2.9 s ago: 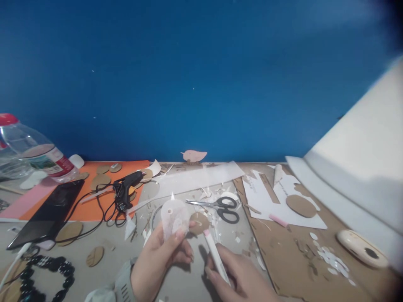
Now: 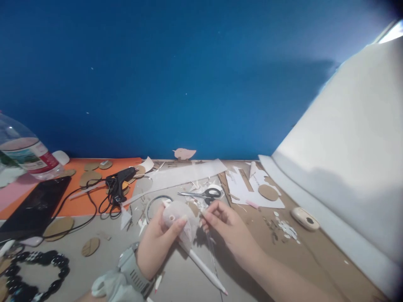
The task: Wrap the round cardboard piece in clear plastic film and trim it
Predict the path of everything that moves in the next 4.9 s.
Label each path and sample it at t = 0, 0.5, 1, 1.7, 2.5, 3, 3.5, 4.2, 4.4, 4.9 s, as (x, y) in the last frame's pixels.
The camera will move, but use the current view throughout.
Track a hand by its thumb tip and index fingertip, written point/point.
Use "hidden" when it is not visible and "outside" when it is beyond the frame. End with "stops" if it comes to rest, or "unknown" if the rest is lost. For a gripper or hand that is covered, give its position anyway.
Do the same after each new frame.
translucent white bird-shaped cutout: (182, 223) (189, 238) (190, 241) (186, 246) (186, 248) (186, 246) (187, 247) (186, 252) stops
tiny brown cardboard strip: (201, 211) (199, 221) (202, 222) (198, 229) (199, 230) (198, 231) (199, 236) stops
left hand: (187, 217)/(184, 214) (195, 228)/(191, 235) (195, 228)/(191, 238) (193, 229)/(188, 238) (194, 230)/(191, 238) (195, 230)/(190, 238) (195, 231)/(189, 239) (195, 235)/(191, 242) stops
right hand: (205, 211)/(209, 219) (201, 219)/(206, 236) (205, 219)/(211, 235) (201, 229)/(208, 242) (201, 231)/(208, 243) (202, 231)/(208, 244) (203, 241)/(210, 249) (204, 240)/(211, 248) stops

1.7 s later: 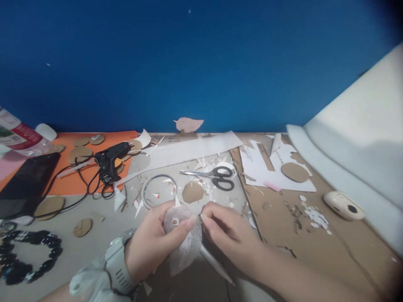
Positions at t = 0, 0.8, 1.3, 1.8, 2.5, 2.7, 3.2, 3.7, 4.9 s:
translucent white bird-shaped cutout: (184, 235) (184, 238) (184, 236) (184, 238) (184, 242) stops
tiny brown cardboard strip: (200, 216) (201, 217) (200, 217) (201, 221) (201, 222) (201, 221) (201, 220) (200, 224) (202, 223)
left hand: (194, 217)/(187, 225) (194, 218)/(190, 225) (196, 218)/(189, 225) (195, 220)/(189, 227) (195, 223)/(191, 229) (196, 224)/(192, 228) (195, 223)/(190, 227) (195, 222)/(191, 226) (198, 225)/(195, 229)
right hand: (203, 216)/(211, 231) (204, 218)/(211, 233) (205, 218)/(212, 233) (205, 228)/(214, 239) (207, 227)/(216, 238) (207, 226)/(214, 237) (206, 225)/(212, 236) (207, 231)/(213, 240) (207, 216)/(214, 235)

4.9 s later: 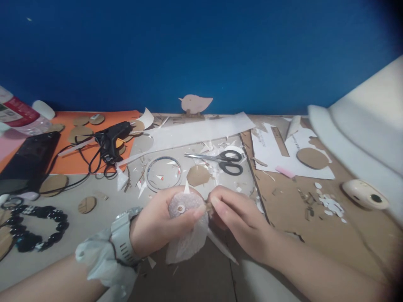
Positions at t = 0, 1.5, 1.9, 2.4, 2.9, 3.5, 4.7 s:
translucent white bird-shaped cutout: (189, 224) (173, 196) (183, 203) (192, 218) (192, 223) (192, 228) (193, 224)
tiny brown cardboard strip: (208, 206) (194, 184) (203, 196) (205, 196) (204, 197) (208, 207) (211, 203)
left hand: (204, 207)/(200, 211) (177, 175)/(177, 178) (189, 185)/(189, 183) (200, 198)/(199, 205) (200, 201)/(196, 214) (202, 207)/(198, 218) (201, 203)/(196, 209)
right hand: (214, 198)/(220, 217) (199, 184)/(198, 186) (210, 191)/(211, 199) (211, 191)/(210, 200) (207, 201)/(213, 212) (211, 198)/(220, 219) (215, 202)/(224, 218)

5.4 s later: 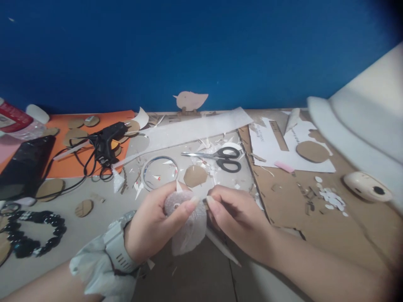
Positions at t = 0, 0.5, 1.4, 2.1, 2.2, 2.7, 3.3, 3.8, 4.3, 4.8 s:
left hand: (195, 197)/(191, 205) (192, 193)/(191, 199) (191, 194)/(188, 200) (192, 194)/(185, 203) (192, 194)/(185, 203) (194, 196)/(186, 206) (192, 197)/(184, 205) (193, 195)/(185, 203) (193, 195)/(187, 203) (200, 205)/(190, 187)
right hand: (209, 201)/(221, 219) (207, 203)/(224, 218) (207, 203)/(223, 216) (207, 204)/(222, 219) (207, 203)/(221, 218) (209, 201)/(222, 215) (208, 206)/(222, 218) (208, 206)/(222, 218) (207, 203)/(222, 217) (207, 192)/(219, 214)

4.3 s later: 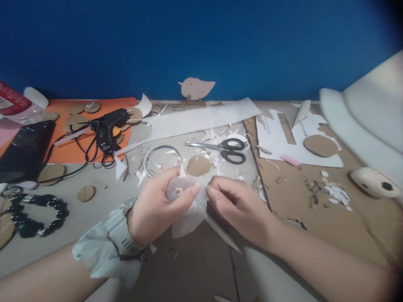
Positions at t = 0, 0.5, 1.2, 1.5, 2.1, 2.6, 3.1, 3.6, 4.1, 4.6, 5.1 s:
translucent white bird-shaped cutout: (188, 205) (190, 201) (196, 223) (183, 205) (185, 197) (187, 203) (190, 207) (191, 211) (188, 211) (190, 218) (191, 218)
tiny brown cardboard strip: (207, 189) (209, 188) (206, 191) (205, 190) (204, 187) (206, 194) (213, 186) (209, 193) (206, 195) stops
left hand: (197, 182)/(190, 190) (205, 192)/(195, 174) (205, 195)/(200, 200) (183, 169)/(179, 180) (196, 181)/(186, 164) (204, 191)/(200, 187) (204, 191)/(202, 204) (202, 196)/(202, 214) (200, 198)/(199, 215) (205, 206)/(213, 228) (208, 204)/(214, 236)
right hand: (212, 191)/(226, 205) (212, 181)/(224, 202) (210, 191)/(216, 205) (210, 188)/(215, 207) (211, 186)/(213, 202) (208, 190)/(209, 206) (216, 180)/(223, 204) (212, 186)/(222, 208) (208, 194)/(221, 215) (210, 197)/(220, 219) (211, 199)/(220, 219)

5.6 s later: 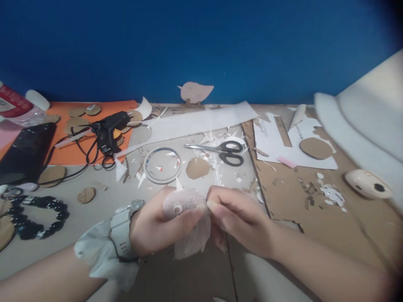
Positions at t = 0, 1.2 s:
right hand: (207, 203)/(221, 224) (206, 197)/(217, 216)

